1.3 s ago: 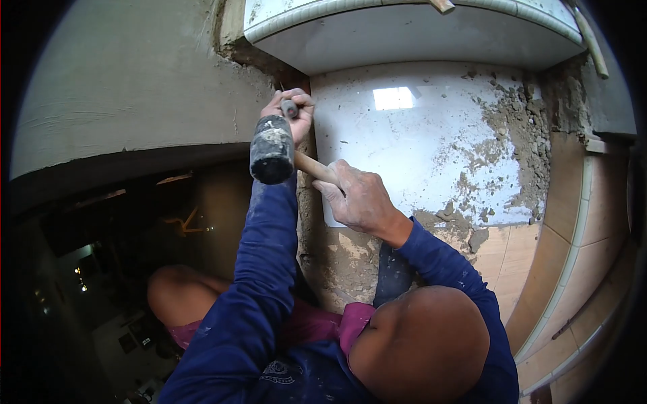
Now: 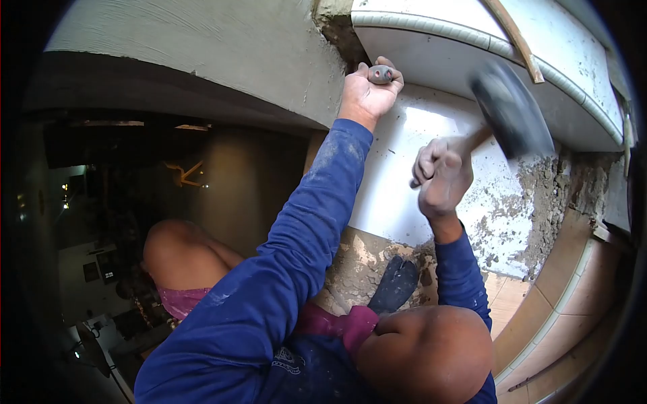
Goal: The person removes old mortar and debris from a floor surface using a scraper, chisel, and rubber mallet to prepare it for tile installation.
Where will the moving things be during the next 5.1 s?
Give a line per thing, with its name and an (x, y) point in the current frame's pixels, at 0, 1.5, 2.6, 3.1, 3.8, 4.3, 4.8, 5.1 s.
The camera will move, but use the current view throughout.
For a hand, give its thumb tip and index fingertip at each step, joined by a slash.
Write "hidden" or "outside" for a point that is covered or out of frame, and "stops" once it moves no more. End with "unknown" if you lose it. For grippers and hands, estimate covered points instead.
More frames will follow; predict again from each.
black rubber mallet with wooden handle: (497, 121) (435, 73) (420, 55) (476, 126) (489, 128) (474, 107) (401, 82) (400, 66)
rusty scraper with grey and red handle: (378, 75) (370, 62) (361, 69) (399, 113) (405, 81) (389, 80) (364, 67) (353, 64)
left hand: (359, 66)/(374, 62) (385, 76)/(376, 63) (375, 79)/(370, 68) (399, 116)/(407, 105) (404, 90)/(409, 75) (394, 87)/(395, 73) (379, 78)/(374, 64) (372, 72)/(363, 59)
right hand: (441, 145)/(424, 156) (434, 118)/(440, 93) (435, 118)/(433, 89) (461, 170)/(465, 152) (452, 152)/(450, 133) (434, 147)/(432, 141) (409, 130)/(418, 124) (416, 112)/(422, 109)

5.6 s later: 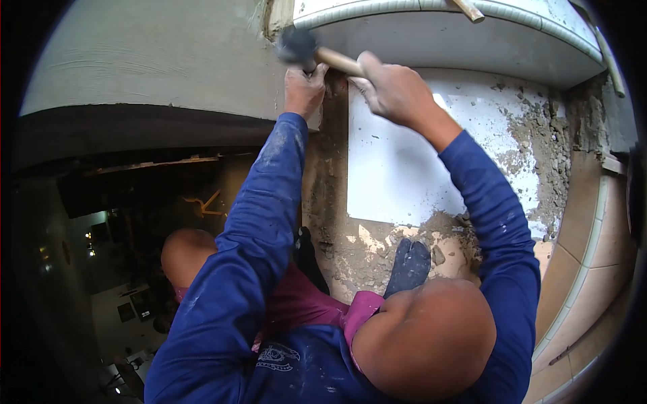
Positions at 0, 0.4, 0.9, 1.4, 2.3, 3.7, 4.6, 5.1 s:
black rubber mallet with wooden handle: (315, 53) (303, 60) (313, 57) (363, 42) (463, 73) (360, 45) (314, 56) (432, 108)
rusty scraper with grey and red handle: (308, 67) (303, 73) (302, 75) (338, 93) (347, 68) (316, 71) (316, 69) (366, 107)
left hand: (324, 67)/(313, 58) (315, 66)/(311, 55) (321, 66)/(313, 59) (346, 91)/(343, 83) (355, 70)/(355, 58) (326, 69)/(318, 63) (325, 65)/(318, 58) (365, 110)/(371, 98)
right hand: (357, 78)/(368, 69) (348, 77)/(359, 65) (348, 68)/(360, 61) (383, 84)/(392, 81) (410, 102)/(408, 97) (376, 86)/(383, 84) (349, 84)/(356, 74) (447, 145)/(450, 133)

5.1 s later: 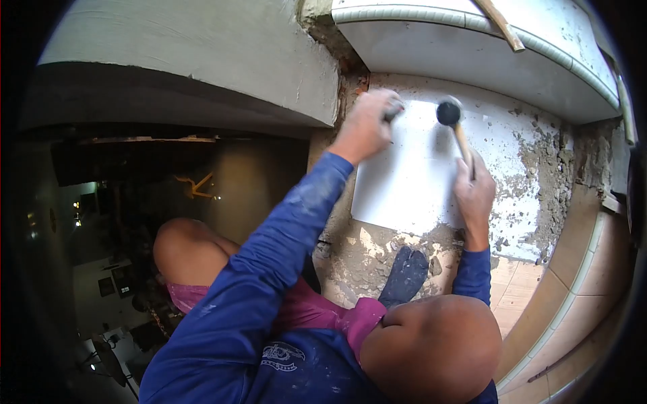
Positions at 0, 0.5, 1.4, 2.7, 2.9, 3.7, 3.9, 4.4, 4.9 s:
black rubber mallet with wooden handle: (454, 123) (491, 154) (491, 154) (491, 156) (490, 155) (491, 155) (491, 155) (491, 154) (486, 185)
rusty scraper with grey and red handle: (388, 111) (429, 189) stops
left hand: (389, 115)/(398, 104) (409, 131)/(407, 121) (375, 102)/(367, 91) (379, 96)/(366, 86) (371, 131)/(362, 124) (370, 153)/(359, 139) (362, 178)/(355, 172) (396, 165)/(371, 141) (421, 196)/(417, 191)
right hand: (464, 161)/(467, 150) (499, 186)/(507, 175) (498, 183)/(505, 175) (497, 186)/(504, 178) (497, 185)/(504, 177) (497, 185)/(503, 177) (496, 186)/(503, 178) (496, 186)/(503, 180) (461, 218)/(473, 217)

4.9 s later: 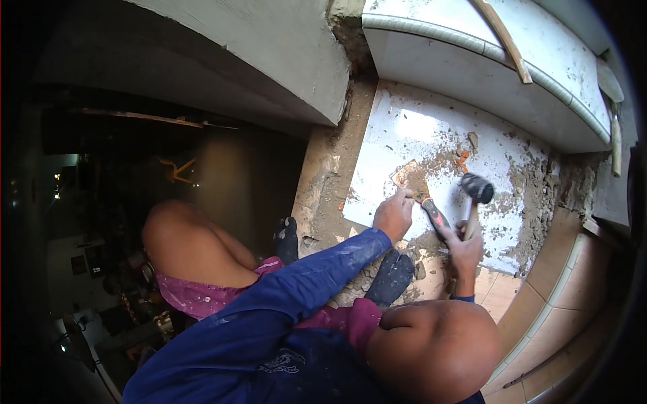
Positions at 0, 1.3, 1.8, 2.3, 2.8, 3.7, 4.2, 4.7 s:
black rubber mallet with wooden handle: (476, 199) (501, 145) (484, 188) (475, 155) (500, 184) (418, 138) (513, 186) (453, 136)
rusty scraper with grey and red handle: (424, 199) (385, 77) (374, 85) (390, 96) (381, 95) (374, 97) (387, 89) (377, 92)
left hand: (415, 203)/(412, 197) (380, 60)/(388, 67) (368, 64)/(375, 73) (388, 78)/(392, 88) (377, 77)/(383, 84) (375, 79)/(382, 90) (386, 72)/(392, 77) (374, 71)/(382, 79)
right hand: (450, 227)/(461, 227) (475, 163)/(456, 157) (429, 159)/(416, 157) (439, 164)/(426, 174) (467, 181)/(445, 170) (403, 165)/(394, 169) (474, 177)/(452, 168) (417, 160)/(406, 159)

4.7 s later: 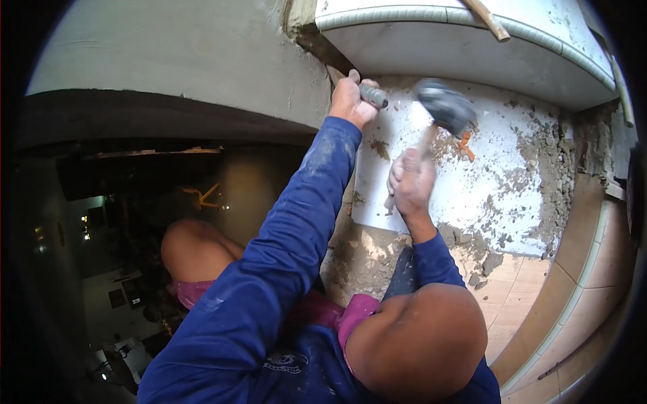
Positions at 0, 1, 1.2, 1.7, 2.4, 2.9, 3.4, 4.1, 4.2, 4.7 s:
black rubber mallet with wooden handle: (439, 119) (430, 134) (440, 129) (444, 155) outside (458, 128) (352, 91) (442, 82) (449, 85) (399, 81)
rusty scraper with grey and red handle: (360, 90) (358, 102) (353, 97) (352, 92) (353, 79) (352, 78) (348, 75) (364, 87) (360, 84) (365, 76)
left hand: (351, 71)/(360, 77) (358, 84)/(362, 94) (349, 77)/(354, 85) (347, 72)/(354, 79) (342, 67)/(349, 67) (336, 67)/(343, 67) (336, 67)/(342, 65) (353, 74)/(360, 74) (347, 74)/(356, 72) (346, 67)/(353, 64)
right hand: (404, 152)/(394, 154) (406, 162)/(399, 175) (411, 158)/(407, 171) (388, 154)/(385, 161) outside (377, 148)/(375, 144) (361, 139)/(363, 150) (408, 124)/(400, 140) (417, 123)/(406, 136) (391, 122)/(384, 139)

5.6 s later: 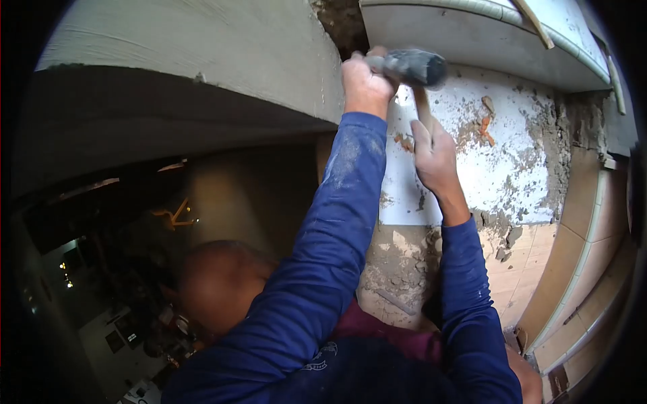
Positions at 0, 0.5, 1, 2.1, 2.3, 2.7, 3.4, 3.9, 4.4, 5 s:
black rubber mallet with wooden handle: (417, 81) (534, 96) (448, 82) (422, 79) (533, 134) (531, 90) (472, 81) (479, 74) (513, 83) (493, 83)
rusty scraper with grey and red handle: (370, 63) (390, 69) (385, 61) (375, 62) (378, 60) (398, 80) (379, 59) (377, 56) (409, 93) (383, 72)
left hand: (361, 54)/(366, 53) (373, 59)/(388, 55) (375, 52)/(376, 50) (362, 49)/(364, 47) (363, 51)/(366, 50) (384, 66)/(394, 66) (369, 52)/(365, 48) (363, 50)/(366, 43) (398, 76)/(405, 76) (372, 64)/(372, 64)
right hand: (433, 126)/(428, 137) (506, 126)/(486, 136) (460, 131)/(443, 143) (423, 125)/(418, 122) (446, 129)/(436, 141) (501, 121)/(480, 140) (454, 120)/(439, 142) (433, 123)/(433, 130) (476, 119)/(465, 135) (467, 129)/(457, 140)

